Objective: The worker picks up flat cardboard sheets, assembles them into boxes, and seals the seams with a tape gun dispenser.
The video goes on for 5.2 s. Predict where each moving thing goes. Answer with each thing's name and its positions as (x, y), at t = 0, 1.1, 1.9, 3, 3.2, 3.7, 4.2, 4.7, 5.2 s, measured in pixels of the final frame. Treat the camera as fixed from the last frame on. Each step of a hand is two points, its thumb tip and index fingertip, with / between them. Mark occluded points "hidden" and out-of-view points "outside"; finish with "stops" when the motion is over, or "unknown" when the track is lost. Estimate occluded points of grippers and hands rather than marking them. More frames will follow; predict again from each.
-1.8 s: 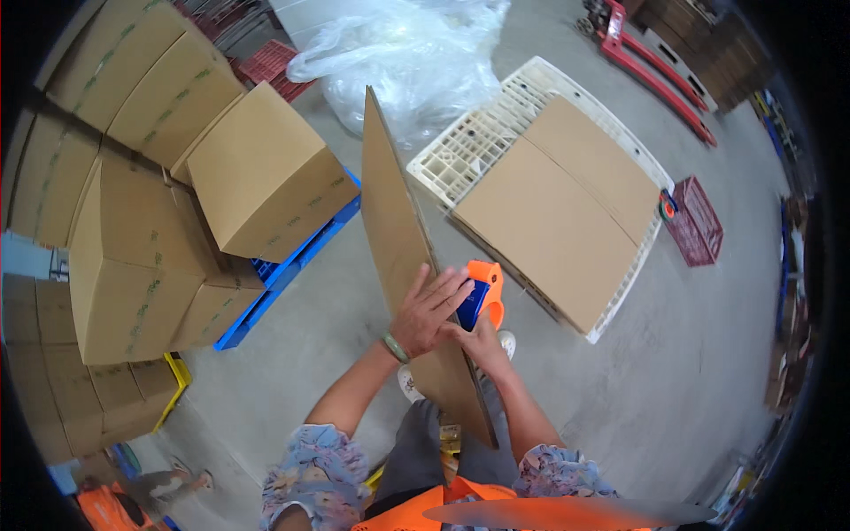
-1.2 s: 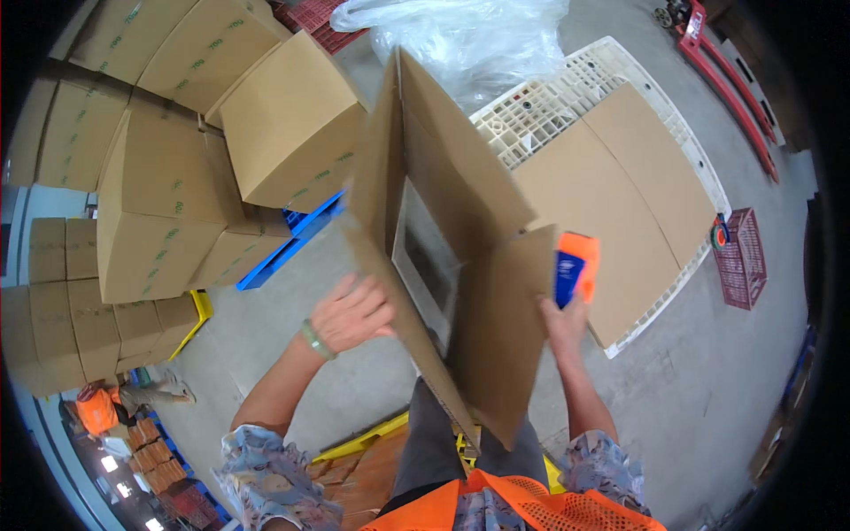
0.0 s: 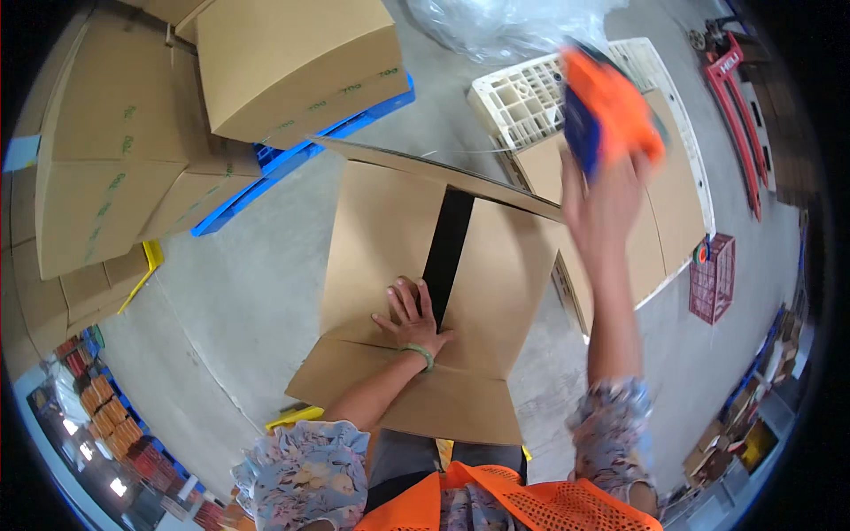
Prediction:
brown cardboard box: (436, 285) (421, 258) (423, 298) (449, 287) (440, 293) stops
orange and blue tape gun: (607, 113) (516, 188) (434, 177) (416, 264) (403, 275) (402, 275) (396, 269) (441, 310) (457, 330)
left hand: (449, 336)/(412, 280) (462, 257)/(413, 239) (472, 317)/(447, 280) (478, 309)/(464, 287) (465, 311)/(460, 298) (369, 249)/(372, 246) (371, 238)/(374, 243) (304, 185)/(305, 188) (347, 203)/(348, 208)
right hand: (557, 161)/(577, 135) (501, 221)/(521, 194) (435, 211)/(443, 182) (424, 289)/(417, 284) (415, 296)/(412, 289) (410, 297)/(406, 288) (404, 294)/(403, 287) (447, 334)/(447, 325) (461, 354)/(466, 339)

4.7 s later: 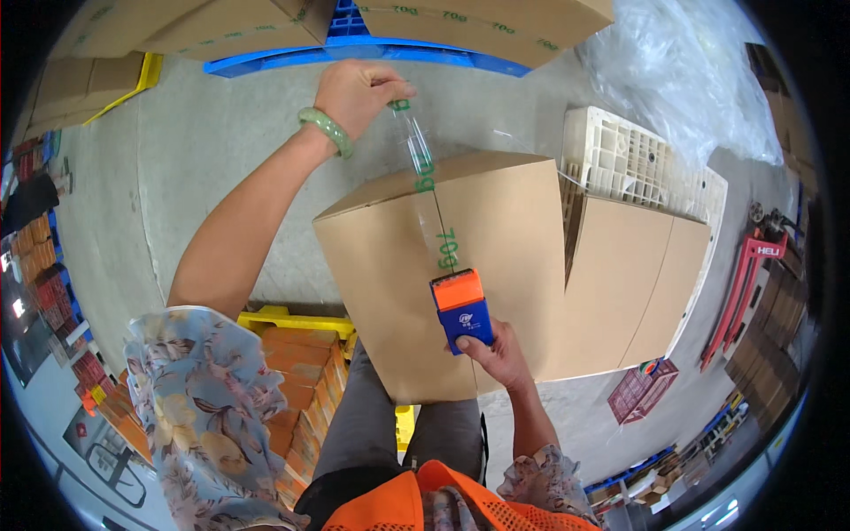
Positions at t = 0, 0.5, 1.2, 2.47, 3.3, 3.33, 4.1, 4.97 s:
brown cardboard box: (445, 265) (445, 265) (439, 262) (479, 288) (443, 273) (443, 271) (477, 276) (502, 292)
orange and blue tape gun: (462, 309) (463, 336) (456, 337) (450, 414) (453, 385) (447, 380) (426, 346) (479, 387)
left hand: (404, 86)/(399, 90) (412, 132)/(407, 137) (405, 176)/(393, 164) (447, 176)/(450, 128) (439, 156)/(435, 114) (438, 157)/(431, 115) (399, 379)/(418, 353) (479, 246)/(477, 211)
right hand: (459, 340)/(458, 326) (461, 365)/(465, 348) (456, 368)/(459, 345) (448, 440)/(452, 417) (449, 404)/(450, 395) (444, 397)/(446, 390) (418, 346)/(416, 343) (477, 389)/(473, 377)

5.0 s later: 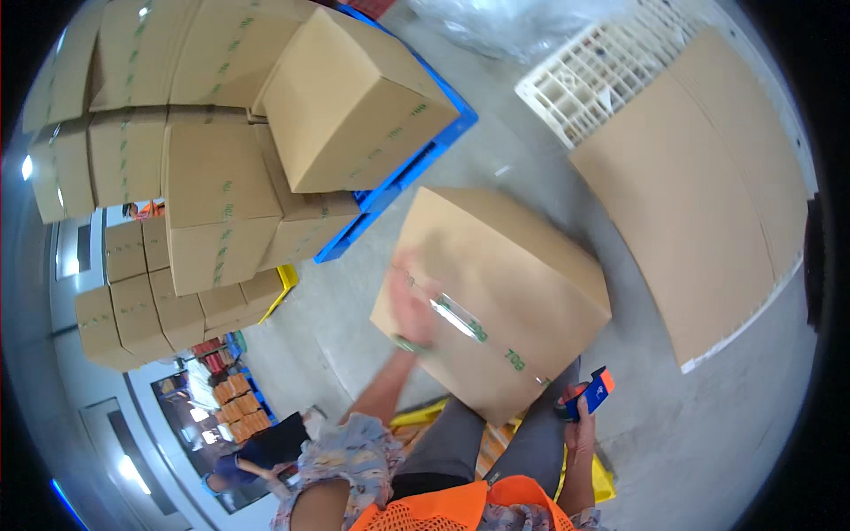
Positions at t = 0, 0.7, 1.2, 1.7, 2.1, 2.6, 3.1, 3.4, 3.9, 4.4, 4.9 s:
brown cardboard box: (491, 299) (182, 209) (235, 96) stops
brown cardboard box: (697, 192) (697, 192) (697, 192) (697, 192) (715, 218) (728, 227) (689, 392) (515, 413) (435, 303) (350, 397) (374, 348)
orange and blue tape gun: (588, 394) hidden (344, 89) (670, 376) (684, 328) (699, 371) (757, 382) (711, 351) (634, 289) (764, 349) (659, 341)
left hand: (433, 280)/(424, 258) (152, 301)/(146, 269) (230, 203)/(227, 197) (501, 325)/(499, 330) (633, 289)/(615, 295) (648, 291)/(638, 297) (501, 397)/(512, 384) (466, 403)/(472, 378) (437, 400)/(462, 435) (299, 333)/(295, 331) (359, 321)/(341, 281)
right hand: (582, 398)/(581, 386) outside/(666, 505) (336, 127)/(352, 118) (644, 373)/(646, 377) (664, 334)/(677, 333) (693, 364)/(693, 360) (742, 383)/(736, 351) (630, 391)/(658, 346) (563, 349)/(607, 328) (704, 409)/(739, 375) (620, 367)/(646, 355)

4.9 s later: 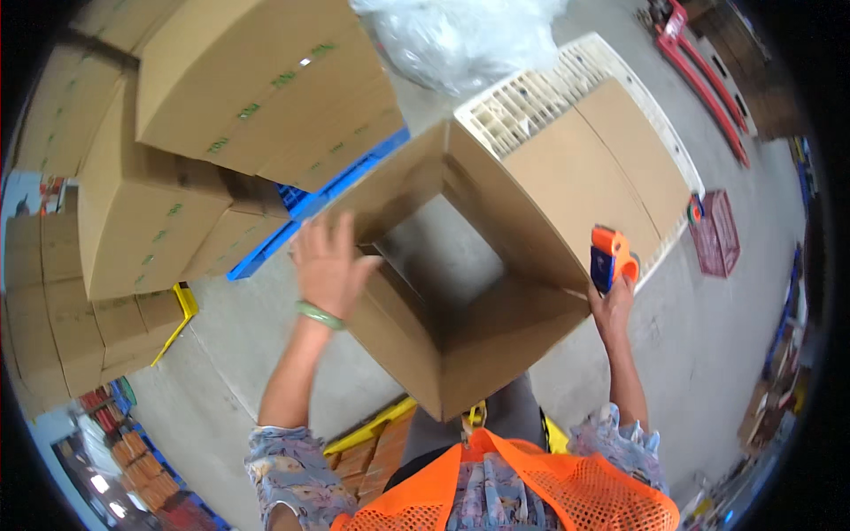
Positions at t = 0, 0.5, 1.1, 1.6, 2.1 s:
brown cardboard box: (445, 272) (421, 275) (422, 273) (399, 292) (431, 264)
orange and blue tape gun: (611, 259) (457, 154) (414, 224) (476, 220) (491, 239)
left hand: (379, 282)/(363, 239) (496, 386)/(530, 363) (442, 304)/(405, 271) (441, 306)/(403, 284) (436, 305)/(380, 290)
right hand: (590, 286)/(605, 272) (455, 191)/(457, 155) (422, 253)/(428, 224) (468, 244)/(482, 219) (461, 257)/(466, 247)

